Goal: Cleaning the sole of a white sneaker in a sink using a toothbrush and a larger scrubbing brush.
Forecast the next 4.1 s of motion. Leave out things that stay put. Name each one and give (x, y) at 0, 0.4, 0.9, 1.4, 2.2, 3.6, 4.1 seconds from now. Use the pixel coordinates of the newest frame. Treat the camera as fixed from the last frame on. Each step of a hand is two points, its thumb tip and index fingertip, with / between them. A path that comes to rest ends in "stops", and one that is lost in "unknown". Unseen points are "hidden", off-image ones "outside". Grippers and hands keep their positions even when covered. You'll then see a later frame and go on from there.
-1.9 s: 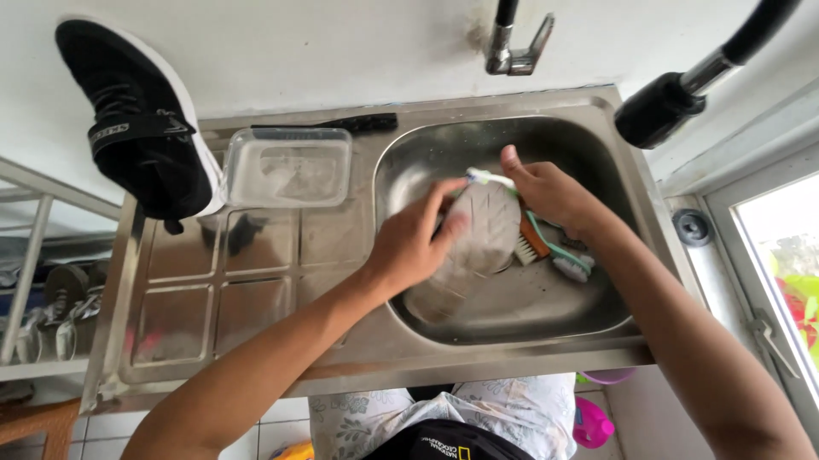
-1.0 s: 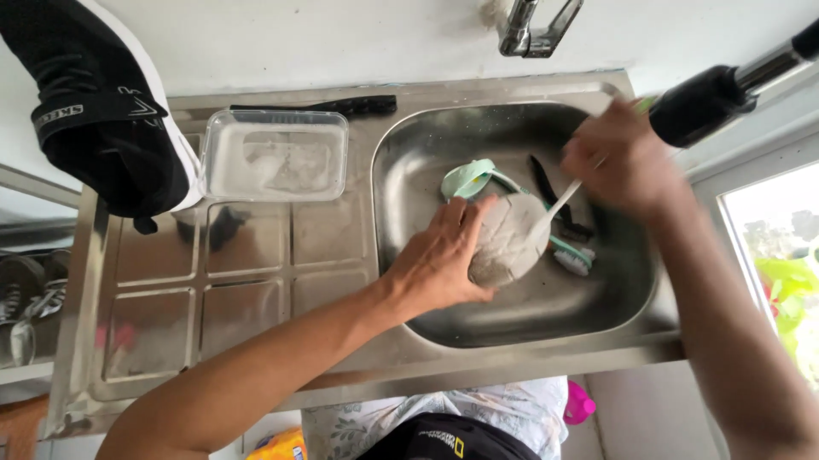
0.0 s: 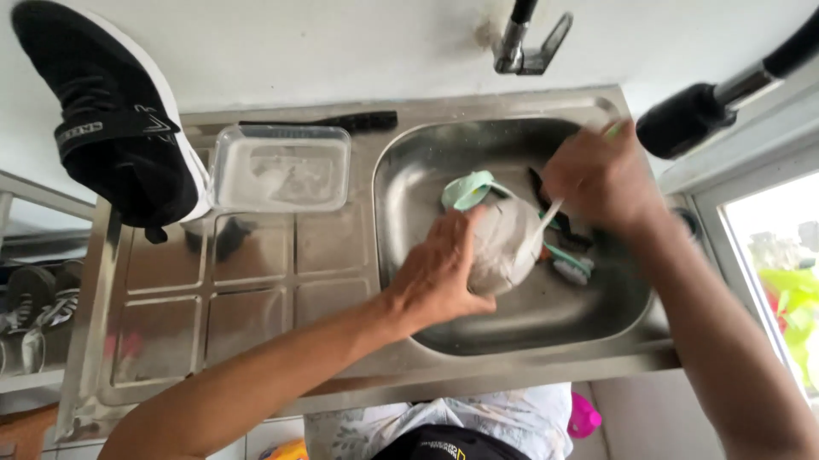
green and white toothbrush: (566, 194) (576, 186) (583, 181) (563, 198) (549, 210) (564, 188) (546, 198)
right hand: (560, 166)/(564, 187) (565, 150)/(578, 174) (575, 146)/(599, 170) (559, 173)/(563, 194) (529, 171)/(559, 205) (563, 154)/(571, 173) (536, 164)/(541, 193)

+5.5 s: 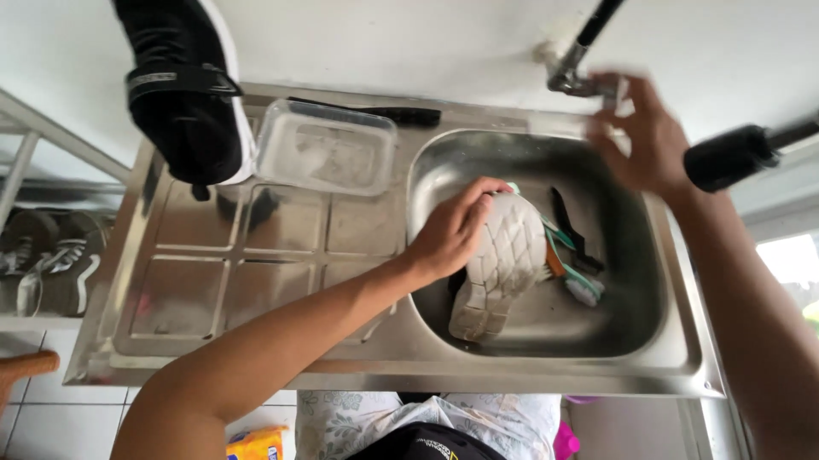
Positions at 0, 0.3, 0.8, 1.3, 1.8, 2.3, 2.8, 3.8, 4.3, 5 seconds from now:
black sneaker with white patterned sole: (499, 262) (508, 265) (576, 252) (534, 255) (534, 268) (581, 258) (523, 253) (483, 253) (486, 254) (494, 265)
green and white toothbrush: hidden (589, 241) (613, 258) (595, 266) (591, 254) (668, 210) (600, 181) (559, 206) (554, 187) (541, 201)
left hand: (488, 198)/(507, 193) (510, 209)/(526, 189) (632, 189)/(627, 183) (537, 186)/(545, 170) (552, 225)/(560, 205) (653, 208)/(644, 194) (531, 182)/(540, 181) (489, 191)/(496, 180) (485, 187)/(494, 178) (518, 212)/(519, 201)
right hand: (588, 130)/(590, 118) (581, 239)/(573, 206) (623, 220)/(613, 222) (608, 209)/(588, 229) (605, 216)/(596, 204) (660, 200)/(647, 199) (611, 158)/(587, 148) (543, 188)/(536, 170) (543, 186)/(530, 183) (541, 164)/(535, 199)

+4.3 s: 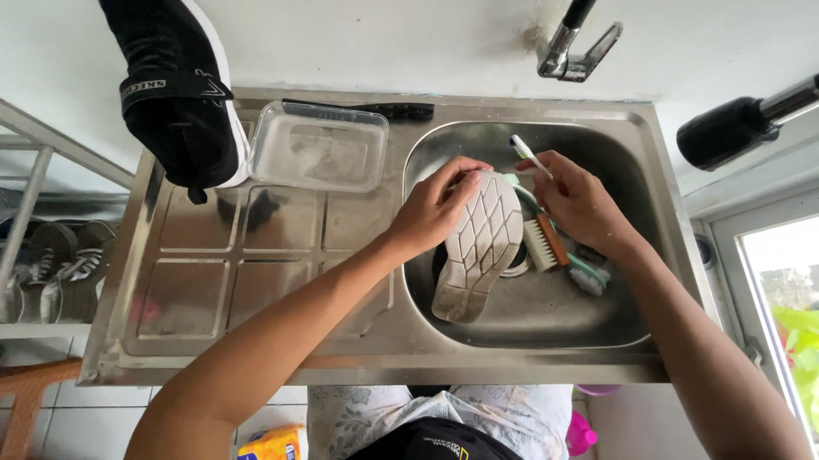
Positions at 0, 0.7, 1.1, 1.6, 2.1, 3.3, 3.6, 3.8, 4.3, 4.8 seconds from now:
black sneaker with white patterned sole: (479, 245) (486, 256) (480, 249) (476, 250) (472, 243) (460, 246) (459, 248) (454, 247) (467, 245) (471, 252)
green and white toothbrush: (548, 175) (532, 190) (492, 165) (488, 165) (488, 157) (385, 143) (410, 115) (498, 117) (558, 188) (544, 196)
left hand: (474, 178)/(485, 168) (507, 201)/(510, 190) (495, 188)/(499, 184) (488, 186)/(462, 209) (478, 183)/(501, 183) (470, 179)/(487, 176) (468, 180)/(491, 176) (454, 172)/(494, 179) (476, 170)/(490, 178) (465, 163)/(480, 190)
right hand: (537, 174)/(523, 172) (530, 152)/(526, 188) (552, 196)/(565, 196) outside/(516, 457) unknown

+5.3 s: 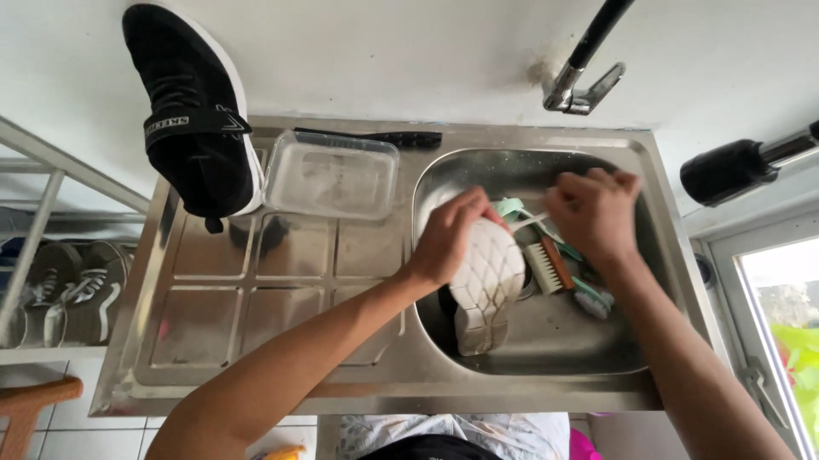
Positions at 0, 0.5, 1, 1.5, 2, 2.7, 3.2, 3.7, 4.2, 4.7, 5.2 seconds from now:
black sneaker with white patterned sole: (485, 281) (480, 275) (489, 278) (480, 279) (479, 277) (480, 277) (484, 275) (485, 278) (482, 276) (488, 277) (506, 284)
green and white toothbrush: (553, 213) (555, 219) (530, 230) (560, 223) (544, 225) (582, 210) (556, 221) (548, 234) (544, 231) (548, 227) (576, 219)
left hand: (485, 197)/(504, 222) (464, 188)/(500, 217) (479, 197)/(513, 229) (463, 187)/(501, 218) (465, 190)/(502, 221) (462, 189)/(500, 224) (469, 182)/(510, 217) (475, 183)/(513, 218) (471, 180)/(510, 217) (471, 174)/(515, 212) (514, 208)/(531, 208)
right hand: (548, 200)/(566, 211) (553, 204)/(569, 213) (542, 207)/(558, 215) (560, 197)/(579, 219) (554, 203)/(567, 220) (589, 190)/(600, 210) (562, 193)/(580, 217) (564, 193)/(577, 217) (565, 191)/(578, 216) (562, 185)/(578, 209) (564, 183)/(592, 202)

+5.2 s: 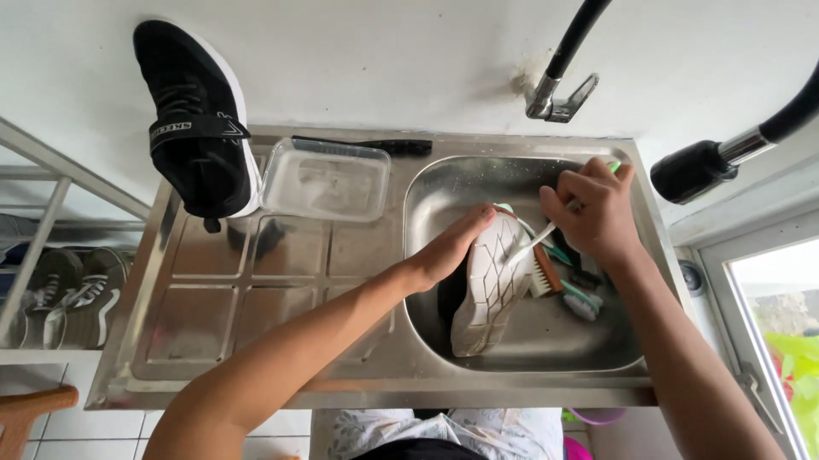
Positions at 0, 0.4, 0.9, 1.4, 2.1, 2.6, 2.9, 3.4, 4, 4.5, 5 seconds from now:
black sneaker with white patterned sole: (490, 281) (481, 279) (481, 280) (486, 281) (483, 281) (481, 282) (482, 282) (474, 277) (474, 283) (482, 280) (485, 281)
green and white toothbrush: (558, 221) (562, 210) (563, 208) (575, 206) (560, 216) (562, 214) (564, 215) (549, 220) (555, 222) (565, 213) (564, 210)
left hand: (495, 208)/(513, 209) (482, 203)/(509, 212) (485, 207)/(513, 213) (487, 205)/(515, 214) (485, 208)/(514, 216) (484, 211)/(513, 218) (478, 211)/(507, 219) (462, 211)/(490, 212) (459, 213)/(488, 215) (470, 214)/(498, 217) (479, 216)/(509, 221)
right hand: (545, 186)/(572, 204) (553, 186)/(572, 208) (558, 183)/(575, 209) (572, 174)/(588, 202) (558, 180)/(571, 210) (559, 179)/(574, 209) (565, 179)/(580, 210) (561, 187)/(568, 220) (556, 189)/(565, 219) (570, 181)/(582, 212) (559, 178)/(569, 205)

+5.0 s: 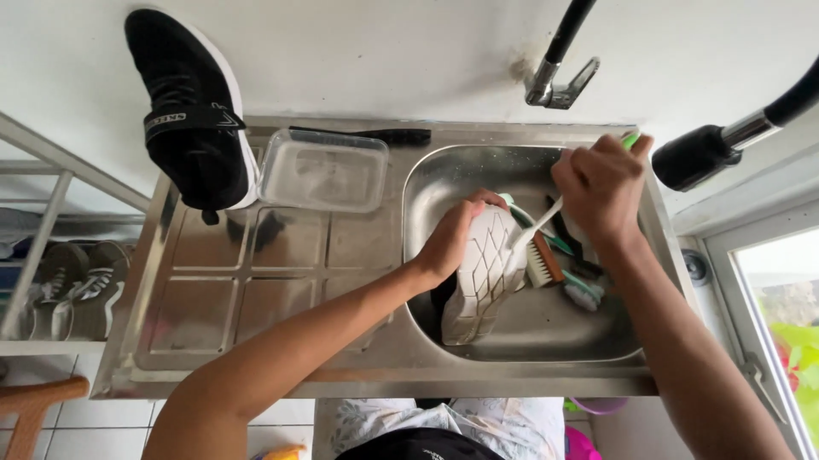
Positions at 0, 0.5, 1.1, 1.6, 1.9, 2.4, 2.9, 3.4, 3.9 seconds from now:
green and white toothbrush: (564, 199) (573, 198) (542, 189) (540, 184) (528, 196) (538, 191) (542, 176) stops
left hand: (478, 205)/(508, 210) (483, 204)/(515, 210) (501, 200)/(526, 202) (492, 207)/(507, 212) (492, 205)/(499, 212) (497, 204)/(495, 217) (497, 205)/(509, 212) (497, 197)/(519, 203) (499, 199)/(519, 203)
right hand: (560, 166)/(570, 194) (581, 159)/(588, 192) (524, 148)/(551, 176) (526, 151)/(549, 178) (510, 156)/(536, 178) (516, 153)/(546, 181) (523, 144)/(545, 171) (524, 144)/(547, 170) (518, 143)/(540, 176)

